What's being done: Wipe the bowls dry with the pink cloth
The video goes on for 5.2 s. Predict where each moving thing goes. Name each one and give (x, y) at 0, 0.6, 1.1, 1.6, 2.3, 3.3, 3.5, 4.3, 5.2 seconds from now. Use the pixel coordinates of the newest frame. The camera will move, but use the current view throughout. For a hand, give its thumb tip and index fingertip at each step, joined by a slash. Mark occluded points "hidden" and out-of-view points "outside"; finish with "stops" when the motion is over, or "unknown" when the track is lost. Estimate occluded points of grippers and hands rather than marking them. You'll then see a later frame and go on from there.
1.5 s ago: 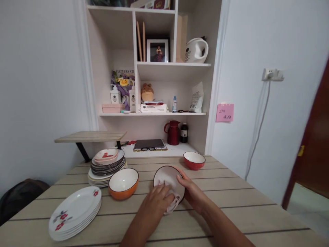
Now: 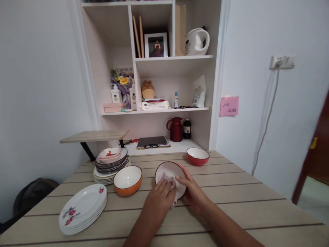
pale pink cloth: (168, 185) (171, 185) (171, 188) (170, 185) (170, 185) (169, 183) (169, 182) (172, 184) (173, 190)
left hand: (171, 194)/(177, 189) (174, 197)/(181, 186) (176, 199)/(177, 197) (175, 196)/(181, 189) (176, 196)/(180, 189) (175, 196)/(178, 191) (172, 196)/(177, 187) (175, 199)/(180, 193) (178, 200)/(182, 195)

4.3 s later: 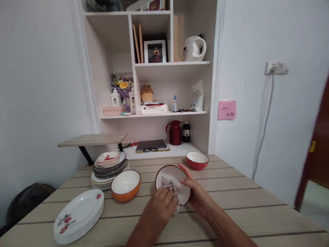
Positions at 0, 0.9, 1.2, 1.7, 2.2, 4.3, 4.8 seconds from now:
orange bowl with white inside: (173, 185) (174, 190) (172, 185) (169, 186) (173, 187) hidden (172, 209)
pale pink cloth: (171, 189) (171, 196) (168, 190) (172, 193) (169, 193) (172, 216) (164, 210)
left hand: (174, 205)/(178, 199) (177, 206)/(181, 200) (173, 202)/(176, 196) (176, 204)/(181, 195) (176, 202)/(178, 200) (185, 244)/(188, 239) (174, 236)/(181, 225)
right hand: (181, 179)/(178, 163) (179, 179)/(174, 170) (178, 183)/(176, 167) (176, 179)/(172, 169) (178, 182)/(175, 168) unknown

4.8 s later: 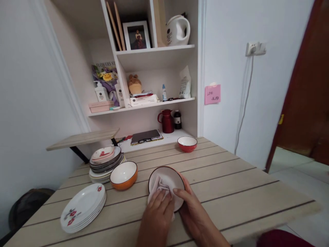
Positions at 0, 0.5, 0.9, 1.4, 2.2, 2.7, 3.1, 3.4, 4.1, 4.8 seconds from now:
orange bowl with white inside: (167, 189) (167, 195) (166, 198) (164, 195) (160, 190) (168, 195) (166, 197) (164, 191) (166, 202) (170, 192)
pale pink cloth: (160, 191) (169, 200) (160, 196) (167, 198) (159, 197) (167, 201) (158, 196) (162, 197) (159, 197) (167, 197)
left hand: (170, 209)/(176, 199) (180, 220)/(188, 201) (165, 214)/(168, 212) (178, 217)/(182, 199) (166, 214)/(172, 202) (180, 219)/(182, 207) (168, 214)/(169, 210) (174, 214)/(178, 201) (176, 225)/(171, 215) (185, 216)/(187, 202)

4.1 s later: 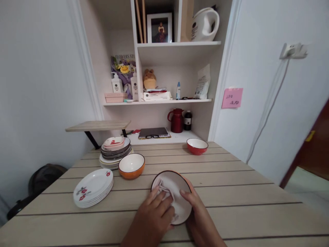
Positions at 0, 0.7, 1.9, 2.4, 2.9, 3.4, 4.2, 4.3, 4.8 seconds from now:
orange bowl with white inside: (171, 197) (176, 188) (176, 191) (173, 197) (176, 191) (171, 197) (174, 192) (172, 192) (169, 199)
pale pink cloth: (163, 191) (172, 193) (174, 196) (161, 187) (167, 191) (162, 190) (165, 193) (163, 193) (159, 188)
left hand: (178, 220)/(174, 211) (190, 214)/(193, 202) (188, 215)/(191, 203) (168, 210)/(169, 210) (182, 212)/(186, 205) (171, 213)/(175, 209) (183, 213)/(189, 200) (184, 217)/(189, 205) (167, 212)/(170, 206)
right hand: (180, 191)/(178, 176) (182, 191)/(185, 191) (184, 190)/(180, 179) (180, 190)/(178, 176) (183, 192)/(182, 177) (178, 194)/(180, 176) (181, 194)/(184, 180) (180, 194)/(183, 178) (177, 201)/(178, 178)

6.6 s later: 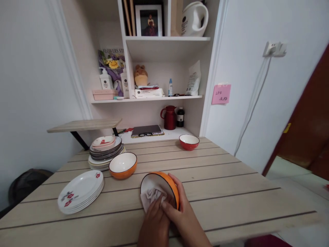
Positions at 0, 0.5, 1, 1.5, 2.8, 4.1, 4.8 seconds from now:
orange bowl with white inside: (160, 194) (160, 195) (161, 195) (163, 198) (165, 201) (165, 199) (170, 192)
pale pink cloth: (153, 199) (153, 198) (154, 199) (154, 195) (159, 202) (156, 200) (162, 194)
left hand: (165, 221)/(175, 199) (165, 218)/(175, 201) (166, 218)/(175, 202) (167, 222)/(175, 207) (176, 225)/(181, 209) (175, 224)/(178, 209) (184, 228)/(183, 204)
right hand: (163, 202)/(169, 174) (165, 201)/(170, 177) (165, 201)/(171, 175) (170, 194)/(173, 174) (176, 194)/(176, 176) (170, 199)/(175, 175) (178, 187)/(175, 175)

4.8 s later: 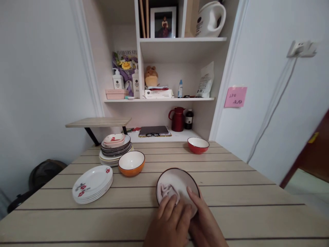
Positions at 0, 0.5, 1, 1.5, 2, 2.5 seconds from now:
left hand: (192, 232)/(191, 207) (175, 216)/(180, 196) (174, 209)/(181, 200) (176, 213)/(181, 201) (170, 208)/(179, 198) (174, 211)/(181, 201)
right hand: (187, 190)/(183, 177) (185, 187)/(186, 176) (182, 187)/(184, 175) stops

